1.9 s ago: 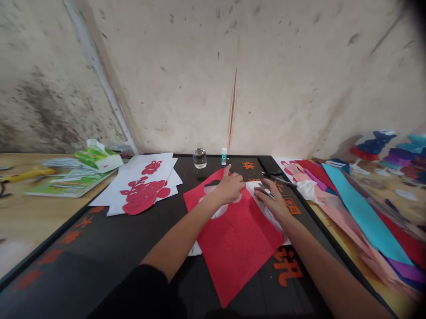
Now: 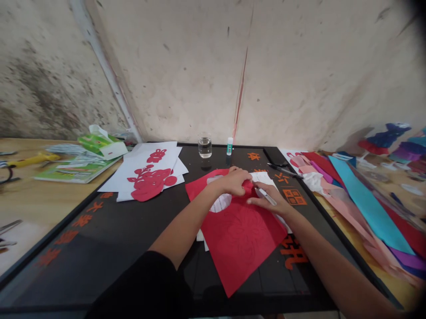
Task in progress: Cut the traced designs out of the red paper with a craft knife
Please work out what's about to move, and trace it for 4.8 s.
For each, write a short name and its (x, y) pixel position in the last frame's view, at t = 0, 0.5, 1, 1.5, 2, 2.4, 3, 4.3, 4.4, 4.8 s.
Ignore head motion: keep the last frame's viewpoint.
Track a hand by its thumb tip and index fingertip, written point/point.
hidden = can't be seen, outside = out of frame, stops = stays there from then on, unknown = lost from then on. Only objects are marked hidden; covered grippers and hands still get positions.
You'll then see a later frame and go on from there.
silver craft knife: (266, 195) (265, 200) (272, 188) (212, 214) (199, 220) (204, 224) (269, 197) (279, 202) stops
red paper sheet with traced butterfly: (237, 229) (241, 224) (237, 224) (241, 204) (231, 209) (238, 215) (235, 223) (243, 204) stops
red paper scrap: hidden hidden (192, 170) (172, 187) (194, 214) (147, 274) outside hidden hidden hidden
white backing paper sheets: (233, 200) (233, 200) (233, 200) (233, 200) (233, 200) (233, 200) (233, 200) (244, 211) stops
left hand: (240, 192)/(248, 188) (255, 185)/(248, 192) (218, 199)/(221, 188) (193, 218)/(198, 208) (197, 210)/(194, 215) unknown
right hand: (248, 199)/(249, 191) (251, 191)/(247, 196) (255, 187)/(254, 178) (197, 223)/(202, 205) (202, 213)/(199, 208) (199, 219)/(200, 216) (256, 199)/(254, 191) (265, 194)/(268, 194) (265, 194)/(268, 195) (265, 198)/(267, 197)

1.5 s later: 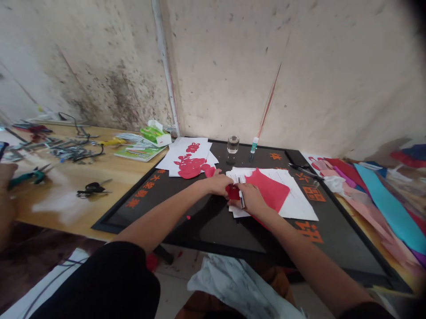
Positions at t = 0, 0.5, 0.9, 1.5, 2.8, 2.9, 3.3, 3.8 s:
silver craft knife: (241, 196) (229, 200) (233, 203) (291, 189) (300, 195) (299, 194) (298, 197) (309, 193)
red paper sheet with traced butterfly: (265, 192) (253, 198) (260, 204) (259, 207) (266, 193) (266, 192) (265, 194) (272, 198)
red paper scrap: (210, 171) (227, 193) (196, 226) outside hidden hidden hidden hidden
white backing paper sheets: (286, 197) (286, 197) (286, 197) (286, 197) (265, 200) (266, 199) (266, 200) (269, 204)
left hand: (225, 197)/(228, 190) (230, 189)/(226, 195) unknown
right hand: (228, 200)/(232, 188) (232, 194)/(229, 191) (230, 198)/(230, 197) (278, 189)/(277, 183) (287, 187)/(289, 188) (287, 187)/(289, 189) (287, 190)/(288, 191) (295, 186)/(298, 187)

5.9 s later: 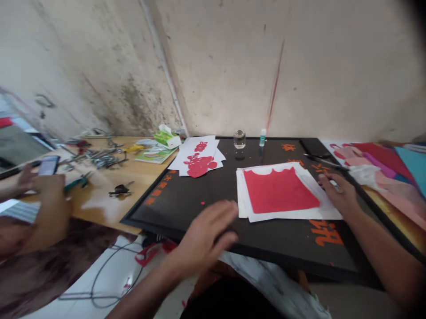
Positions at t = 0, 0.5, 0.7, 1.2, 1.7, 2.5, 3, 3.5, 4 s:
silver craft knife: (334, 183) (345, 184) (350, 184) (350, 169) (303, 158) (315, 150) (311, 164) (300, 167) (301, 167)
red paper sheet with traced butterfly: (279, 191) (279, 191) (280, 189) (283, 187) (279, 189) (276, 182) stops
left hand: (230, 252)/(232, 227) (262, 255)/(267, 253) (281, 232)/(281, 204) (284, 198)/(280, 195) (293, 205)/(292, 192) (294, 209)/(291, 193) (295, 204)/(292, 192) (291, 196)/(288, 189) (293, 198)/(288, 190)

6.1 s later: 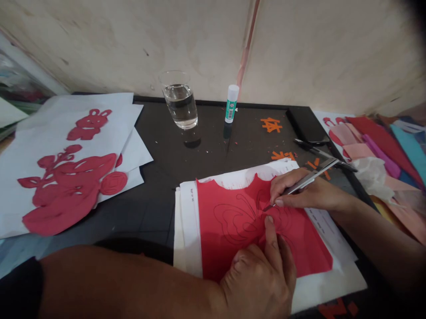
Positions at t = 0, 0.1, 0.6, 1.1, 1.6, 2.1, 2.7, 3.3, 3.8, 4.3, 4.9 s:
silver craft knife: (303, 183) (303, 182) (307, 183) (306, 179) (307, 177) (308, 175) (310, 172) (312, 170) (314, 169) (318, 167) (325, 170)
left hand: (280, 263)/(279, 238) (280, 263)/(280, 238) (277, 261)/(279, 239) (278, 262)/(278, 239) (278, 262)/(279, 238) (279, 264)/(279, 238) (280, 264)/(279, 239) (279, 264)/(279, 238) (278, 264)/(280, 238) (279, 262)/(279, 239) (282, 241)/(276, 210)
right hand: (275, 204)/(270, 203) (275, 203)/(271, 203) (277, 205)/(272, 204) (276, 199)/(273, 199) (277, 197)/(273, 197) (276, 194)/(274, 195) (278, 192)/(276, 193) (280, 188)/(279, 191) (282, 186)/(282, 189) (287, 183)/(285, 185) (289, 185)/(287, 187)

